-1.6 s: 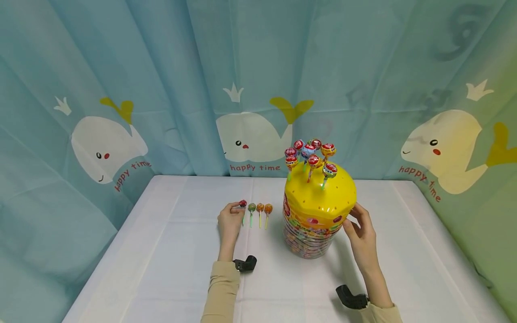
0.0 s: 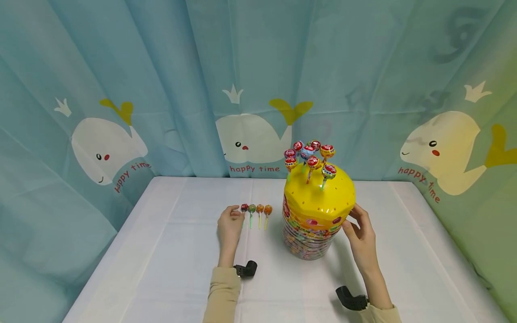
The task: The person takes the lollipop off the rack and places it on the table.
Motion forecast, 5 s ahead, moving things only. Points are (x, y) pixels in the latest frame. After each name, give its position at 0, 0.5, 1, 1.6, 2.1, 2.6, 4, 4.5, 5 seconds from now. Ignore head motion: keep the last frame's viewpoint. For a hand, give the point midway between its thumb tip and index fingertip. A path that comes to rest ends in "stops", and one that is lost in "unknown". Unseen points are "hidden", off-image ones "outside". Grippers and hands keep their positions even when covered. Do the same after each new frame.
orange lollipop with green stick: (290, 162) (290, 162) (290, 162) (290, 162) (290, 162) (290, 162) (289, 161) (282, 162) (270, 178)
left hand: (241, 210) (244, 206) (250, 200) (261, 192) (274, 182) (283, 175) (289, 169) (281, 170) (268, 185)

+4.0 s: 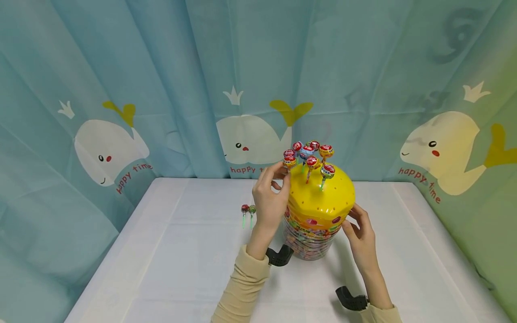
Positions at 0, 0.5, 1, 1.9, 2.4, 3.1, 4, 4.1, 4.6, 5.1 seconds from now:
orange lollipop with green stick: (289, 161) (282, 162) (270, 178) (252, 189) (240, 194) (237, 203) (237, 207) stops
left hand: (288, 169) (281, 170) (268, 185) (249, 196) (239, 202) (235, 210) (235, 212) (235, 212) (235, 213) (232, 208)

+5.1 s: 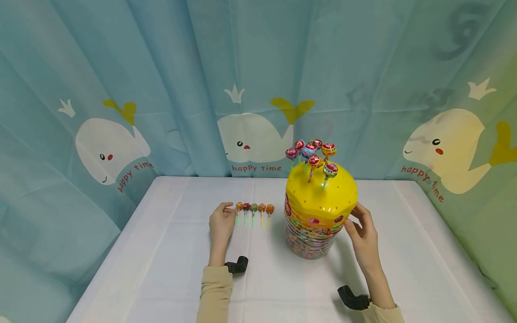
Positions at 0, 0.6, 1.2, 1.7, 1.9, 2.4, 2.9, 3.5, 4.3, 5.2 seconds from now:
yellow-orange lollipop with red stick: (314, 161) (314, 161) (314, 161) (314, 161) (314, 161) (314, 161) (314, 161) (313, 161) (311, 159) (281, 166)
left hand: (234, 207) (247, 200) (260, 197) (272, 193) (276, 190) (288, 181) (308, 173) (313, 172) (312, 168) (282, 173)

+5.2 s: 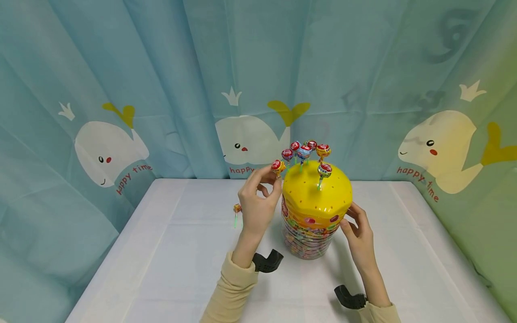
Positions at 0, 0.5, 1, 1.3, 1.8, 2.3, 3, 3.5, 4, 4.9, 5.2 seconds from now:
yellow-orange lollipop with red stick: (278, 167) (258, 182) (241, 189) (232, 191) (225, 196) (228, 202) (229, 206) stops
left hand: (278, 173) (259, 187) (241, 194) (233, 196) (226, 203) (227, 209) (226, 210) (227, 211) (227, 212) (218, 197) (228, 195)

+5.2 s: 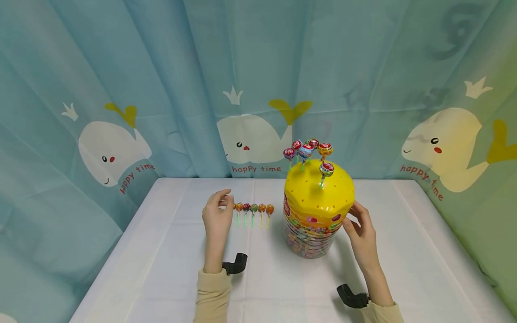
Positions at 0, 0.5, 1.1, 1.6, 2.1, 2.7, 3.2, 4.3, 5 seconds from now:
green lollipop: (326, 169) (326, 169) (326, 169) (326, 169) (326, 169) (326, 169) (326, 168) (315, 166) (282, 173)
left hand: (230, 194) (243, 192) (270, 183) (289, 176) (312, 173) (323, 175) (324, 174) (312, 172) (281, 179)

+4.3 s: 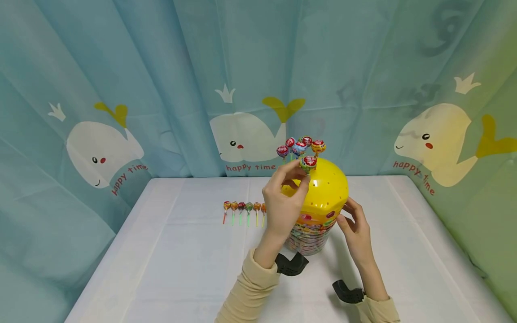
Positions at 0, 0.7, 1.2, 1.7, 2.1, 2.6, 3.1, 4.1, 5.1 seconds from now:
green lollipop: (309, 163) (276, 171) (260, 179) (240, 183) (223, 185) (217, 190) (217, 198) (218, 204) (220, 205)
left hand: (306, 170) (275, 177) (259, 184) (239, 189) (223, 192) (215, 195) (215, 203) (213, 208) (214, 210)

